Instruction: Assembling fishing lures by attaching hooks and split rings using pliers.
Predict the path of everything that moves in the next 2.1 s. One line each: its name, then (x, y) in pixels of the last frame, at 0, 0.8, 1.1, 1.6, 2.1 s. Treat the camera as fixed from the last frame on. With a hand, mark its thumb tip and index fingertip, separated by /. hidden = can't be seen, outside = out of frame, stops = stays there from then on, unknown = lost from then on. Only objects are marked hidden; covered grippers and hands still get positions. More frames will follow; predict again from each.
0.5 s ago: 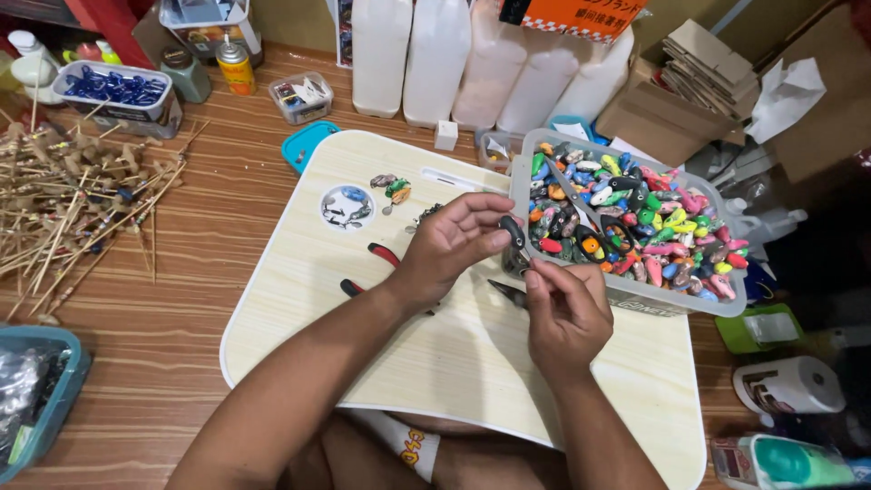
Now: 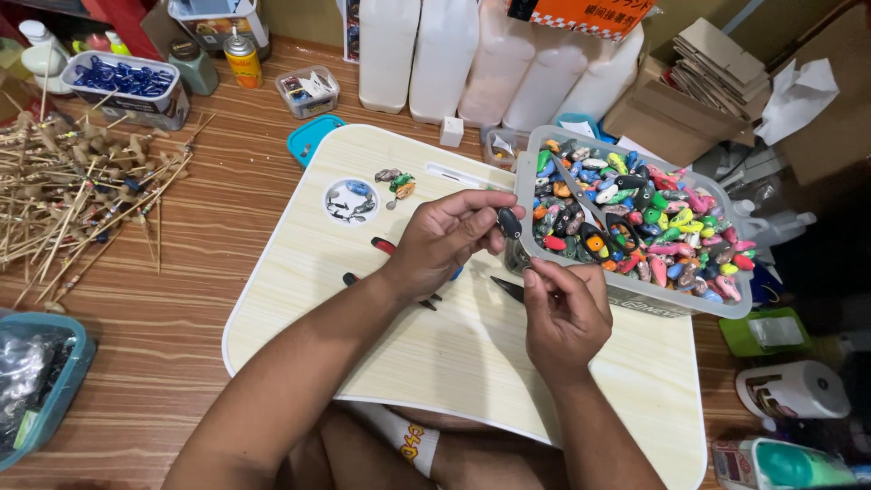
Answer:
black fishing lure: (509, 225) (523, 249) (525, 254) (526, 259) (527, 262)
left hand: (488, 211)/(511, 195) (505, 235)/(528, 223) (510, 243)/(532, 232) (509, 245)/(531, 236) (511, 251)/(533, 242)

